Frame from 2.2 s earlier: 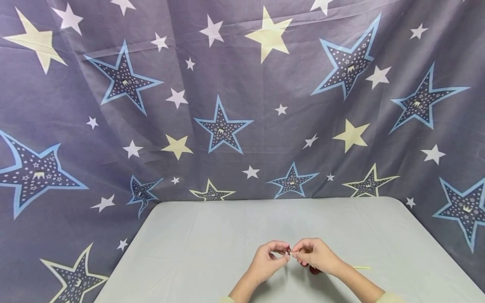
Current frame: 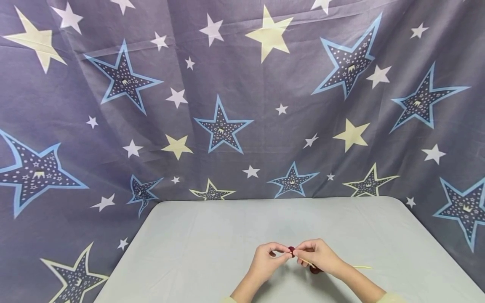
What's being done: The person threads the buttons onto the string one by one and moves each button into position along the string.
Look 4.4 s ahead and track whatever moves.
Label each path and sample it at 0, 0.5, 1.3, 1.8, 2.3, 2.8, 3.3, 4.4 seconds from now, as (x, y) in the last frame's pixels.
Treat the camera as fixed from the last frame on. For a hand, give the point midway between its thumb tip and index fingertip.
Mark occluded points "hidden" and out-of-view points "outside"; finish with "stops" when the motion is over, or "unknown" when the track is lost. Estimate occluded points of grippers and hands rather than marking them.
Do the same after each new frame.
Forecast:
dark red button: (292, 251) (292, 251) (294, 252) (296, 255) (301, 261) (306, 265) (309, 269) (305, 271)
right hand: (290, 253) (289, 254) (288, 252) (292, 256) (296, 262) (301, 264) (303, 268) (302, 257)

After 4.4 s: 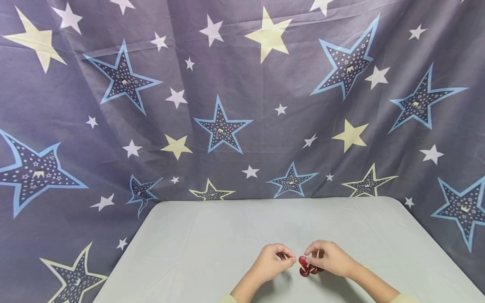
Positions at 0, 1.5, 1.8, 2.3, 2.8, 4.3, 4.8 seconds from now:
bright red button: (302, 260) (302, 260) (302, 260) hidden hidden (277, 251) (277, 251)
left hand: (290, 258) (286, 250) (293, 255) (298, 257) (295, 259) (274, 252) (273, 253)
right hand: (301, 257) (294, 256) (294, 256) (294, 256) (294, 255) (288, 260) (287, 258)

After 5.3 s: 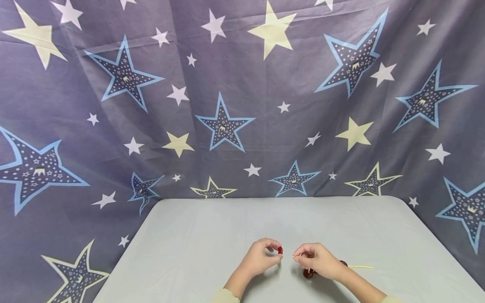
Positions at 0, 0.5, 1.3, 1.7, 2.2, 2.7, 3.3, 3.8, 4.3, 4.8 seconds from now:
bright red button: (280, 250) (283, 253) (289, 256) stops
left hand: (277, 251) (279, 253) (285, 256) (287, 257) (286, 256) stops

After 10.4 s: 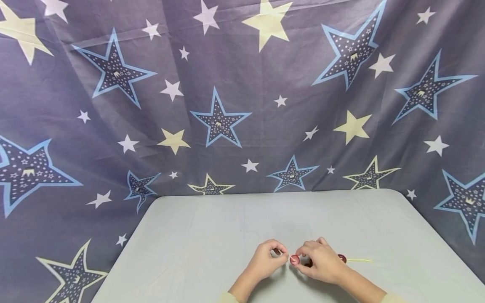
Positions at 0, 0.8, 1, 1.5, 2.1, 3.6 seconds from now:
yellow string with threaded buttons: (311, 264) (312, 266) (310, 267) (307, 266) (318, 262) (309, 251)
dark red button: hidden (309, 266) (308, 267) (305, 267) (305, 267) (292, 251)
bright red button: (295, 259) (300, 267) (299, 268) (296, 268) (296, 267) (282, 250)
left hand: (282, 253) (276, 261) (276, 262) (275, 264) (270, 263) (254, 245)
right hand: (290, 260) (296, 268) (295, 268) (292, 268) (326, 250) (342, 248)

